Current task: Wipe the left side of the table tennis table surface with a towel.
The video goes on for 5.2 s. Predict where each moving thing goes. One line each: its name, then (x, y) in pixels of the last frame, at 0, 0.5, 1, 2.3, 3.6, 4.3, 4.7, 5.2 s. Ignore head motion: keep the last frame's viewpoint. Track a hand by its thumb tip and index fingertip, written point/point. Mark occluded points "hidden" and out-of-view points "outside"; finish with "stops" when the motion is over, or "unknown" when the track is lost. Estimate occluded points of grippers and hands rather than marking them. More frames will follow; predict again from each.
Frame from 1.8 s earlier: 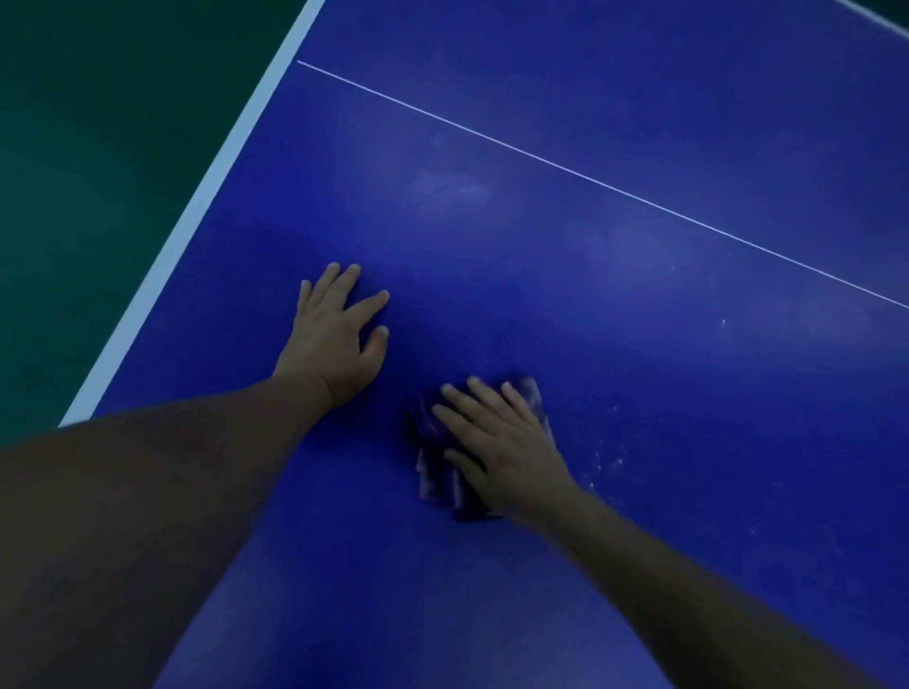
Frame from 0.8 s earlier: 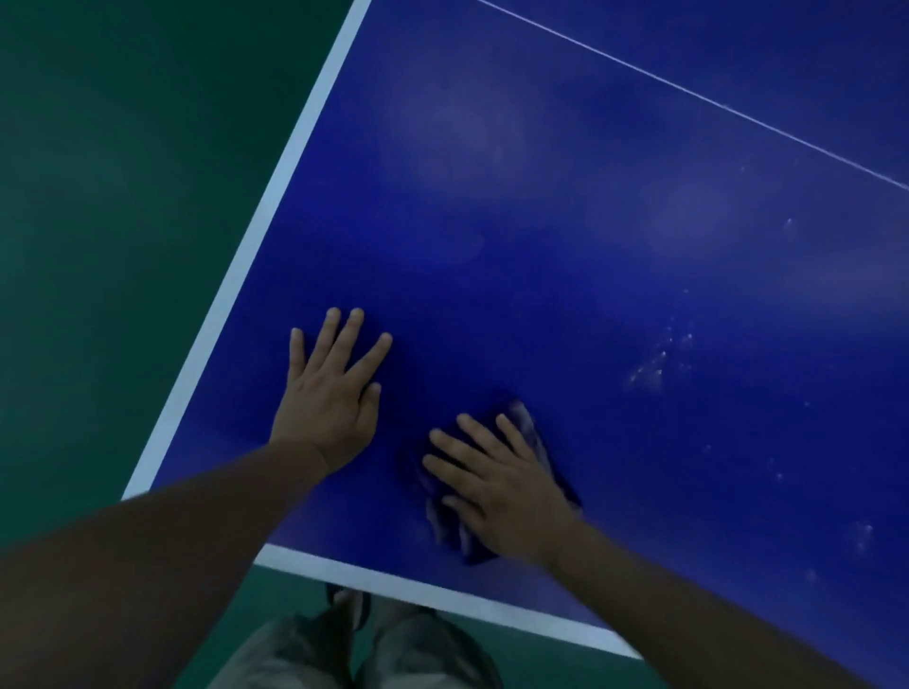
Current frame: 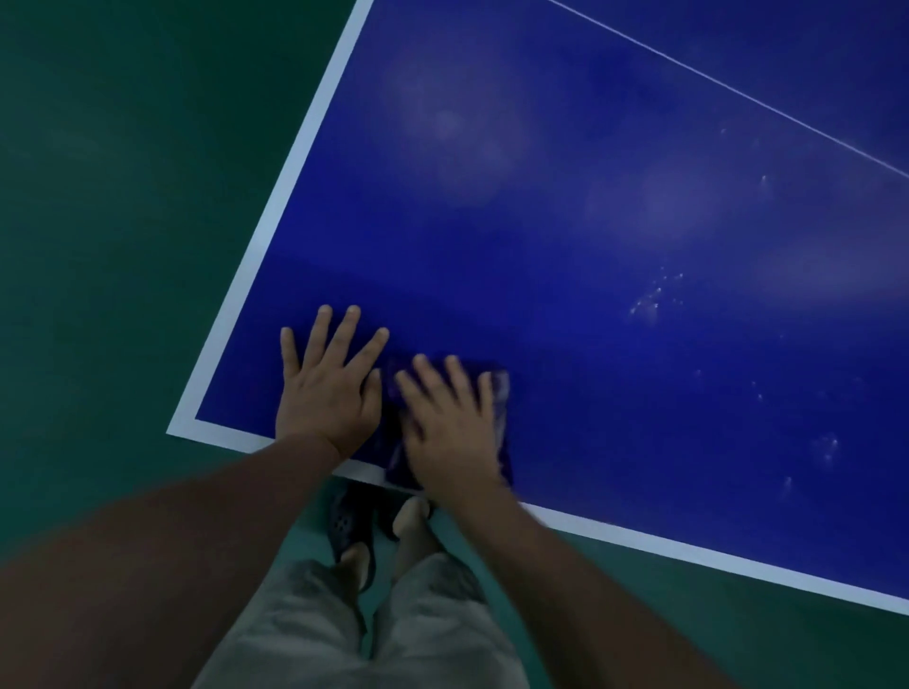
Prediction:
dark purple patterned towel: (449, 429) (569, 458) (599, 433) (670, 256) (674, 201) (710, 137) (706, 143) (770, 169)
left hand: (376, 373)/(377, 332) (456, 382)/(452, 339) (495, 378)/(484, 338) (600, 198)/(589, 168) (628, 176)/(616, 147) (667, 144)/(635, 123) (675, 143)/(648, 114) (680, 143)/(653, 114)
right hand: (410, 408)/(411, 373) (542, 438)/(547, 410) (564, 423)/(555, 391) (648, 238)/(645, 216) (652, 180)/(653, 164) (705, 105)/(707, 99) (698, 113)/(699, 108) (779, 134)/(781, 133)

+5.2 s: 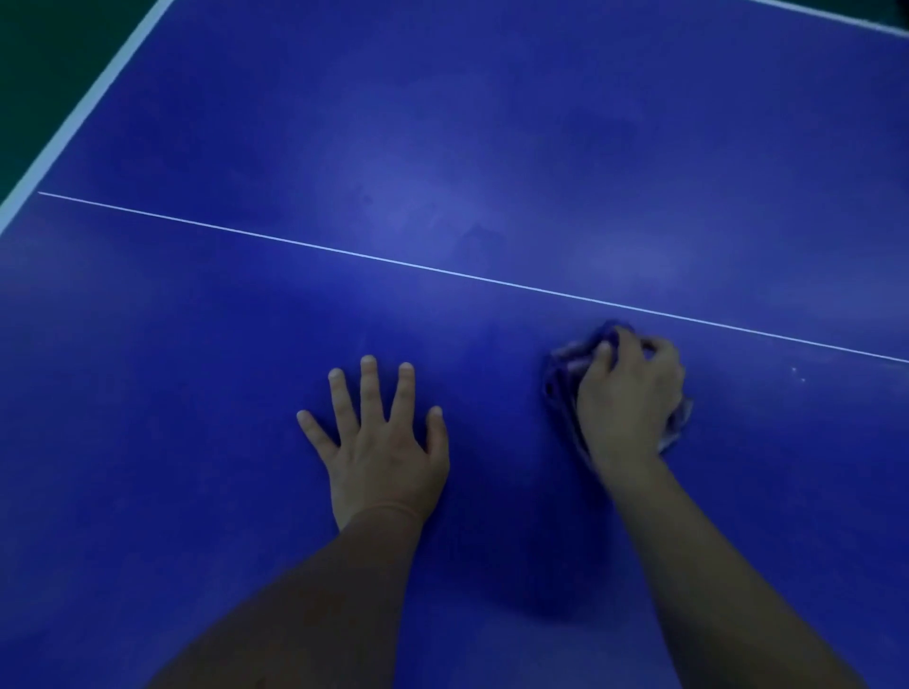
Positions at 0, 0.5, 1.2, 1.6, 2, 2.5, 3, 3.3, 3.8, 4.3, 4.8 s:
dark purple patterned towel: (615, 393) (642, 378) (576, 383) (594, 496) (568, 655) outside outside outside outside outside outside
left hand: (433, 409)/(398, 360) (435, 411)/(400, 359) (436, 410)/(403, 362) (421, 425)/(411, 385) (384, 654)/(382, 578) outside/(357, 630) outside/(365, 643) outside/(364, 642) outside outside outside
right hand: (611, 346)/(623, 335) (628, 336)/(637, 316) (549, 344)/(549, 321) (570, 449)/(574, 424) (512, 619)/(516, 579) outside/(499, 646) outside outside outside outside outside

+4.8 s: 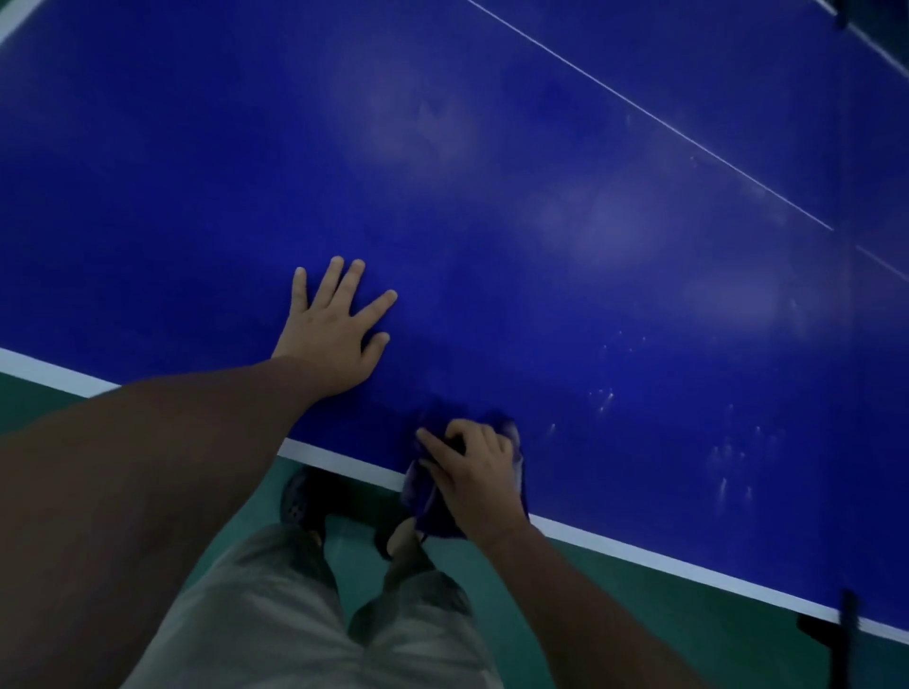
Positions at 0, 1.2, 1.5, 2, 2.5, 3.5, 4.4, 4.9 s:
dark purple patterned towel: (464, 475) (588, 445) (593, 387) (607, 349) (601, 297) (589, 237) (641, 205) (639, 167)
left hand: (382, 332)/(385, 287) (471, 374)/(455, 346) (504, 349)/(483, 329) (538, 315)/(524, 281) (535, 308)/(517, 272) (537, 236)/(533, 206) (589, 160)/(572, 130) (590, 161)/(571, 133)
right hand: (432, 455)/(427, 431) (562, 411)/(558, 402) (566, 355)/(570, 355) (579, 327)/(574, 317) (571, 268)/(574, 278) (572, 211)/(574, 195) (626, 180)/(627, 170) (633, 137)/(638, 132)

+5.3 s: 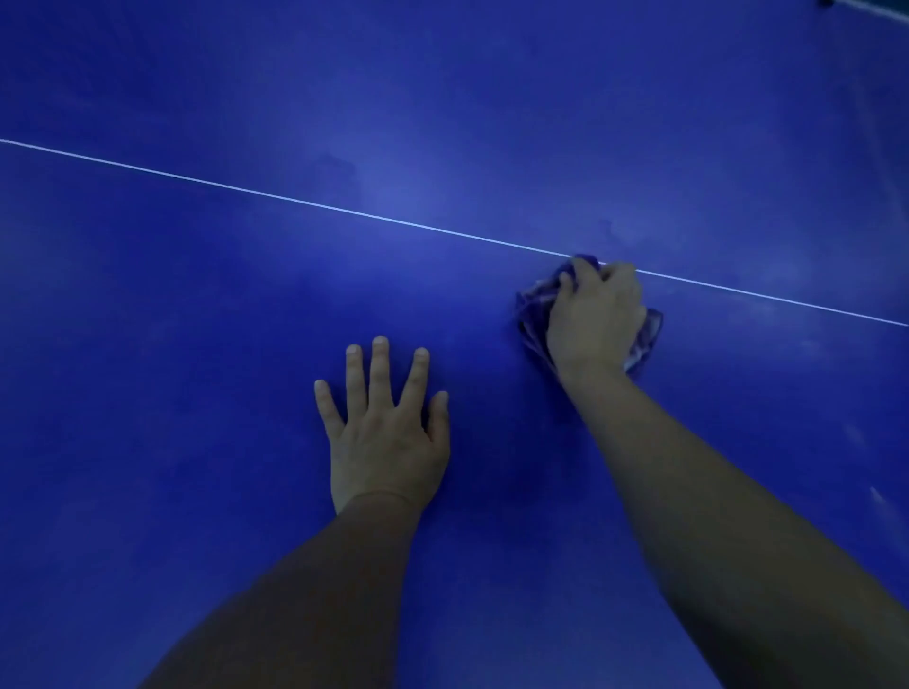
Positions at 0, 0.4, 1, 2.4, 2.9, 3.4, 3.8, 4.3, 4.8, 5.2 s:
dark purple patterned towel: (587, 322) (649, 367) (655, 333) (656, 483) (715, 642) outside outside outside outside outside
left hand: (438, 394)/(414, 344) (454, 408)/(420, 353) (496, 474)/(459, 419) (502, 476)/(468, 420) (493, 479)/(472, 433) outside outside outside outside outside
right hand: (574, 275)/(583, 264) (646, 315)/(653, 314) (638, 285)/(640, 271) (610, 457)/(594, 432) (648, 619)/(631, 587) outside outside outside outside outside

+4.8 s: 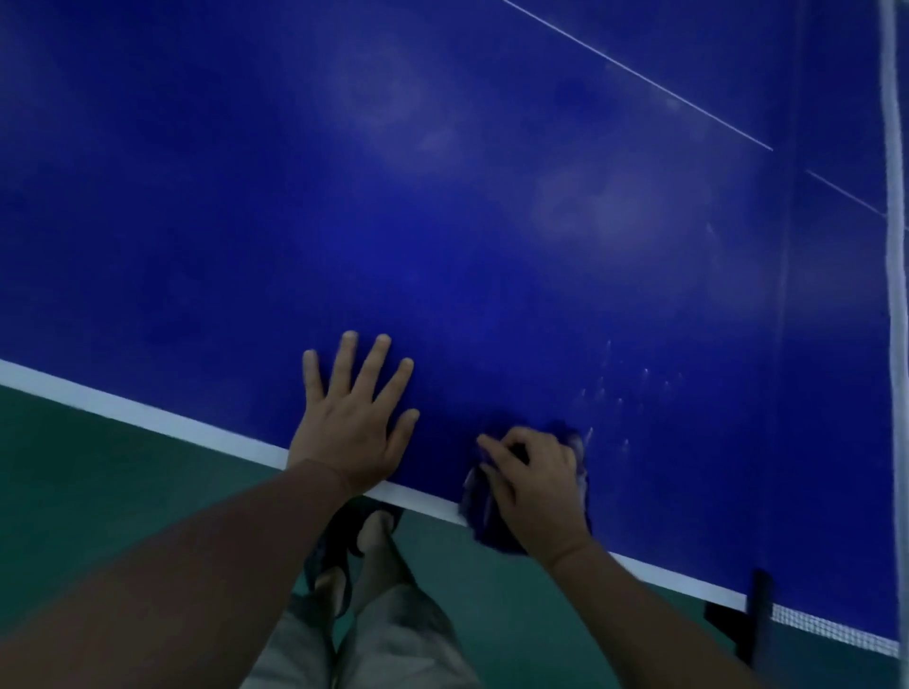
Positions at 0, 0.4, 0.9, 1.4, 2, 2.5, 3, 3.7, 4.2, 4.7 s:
dark purple patterned towel: (525, 489) (524, 495) (617, 379) (614, 351) (652, 285) (635, 255) (646, 203) (633, 162) (676, 154) (655, 147)
left hand: (411, 411)/(403, 362) (421, 423)/(423, 380) (510, 378)/(504, 340) (525, 360)/(513, 329) (556, 293)/(544, 260) (555, 276)/(543, 250) (577, 166)/(566, 143) (574, 164)/(566, 149) (605, 118)/(584, 106) (604, 118)/(584, 109)
right hand: (491, 460)/(487, 438) (498, 464)/(498, 444) (595, 353)/(595, 336) (587, 321)/(582, 317) (635, 258)/(636, 246) (620, 225)/(625, 213) (634, 175)/(638, 168) (607, 133)/(608, 125) (667, 121)/(665, 123) (646, 115)/(649, 118)

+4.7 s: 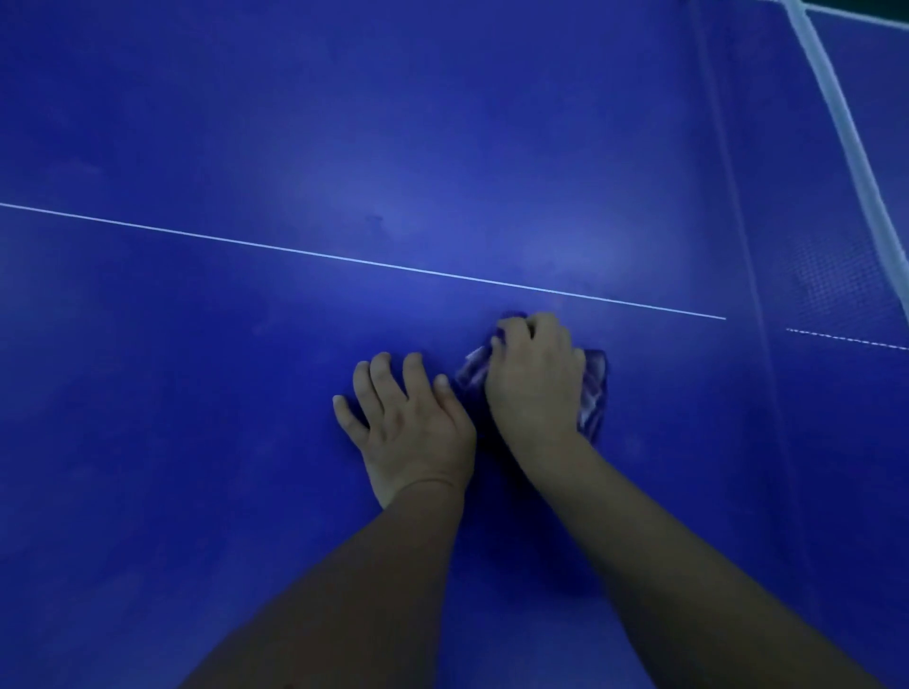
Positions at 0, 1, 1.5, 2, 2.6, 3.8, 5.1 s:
dark purple patterned towel: (533, 384) (629, 421) (654, 473) (634, 539) (612, 560) outside outside
left hand: (434, 380)/(411, 361) (486, 384)/(439, 340) (497, 391)/(447, 343) (482, 399)/(455, 364) outside/(421, 664) outside outside
right hand: (505, 344)/(515, 341) (599, 378)/(602, 363) (622, 424)/(621, 408) (581, 491)/(575, 470) (555, 517)/(546, 490) outside outside

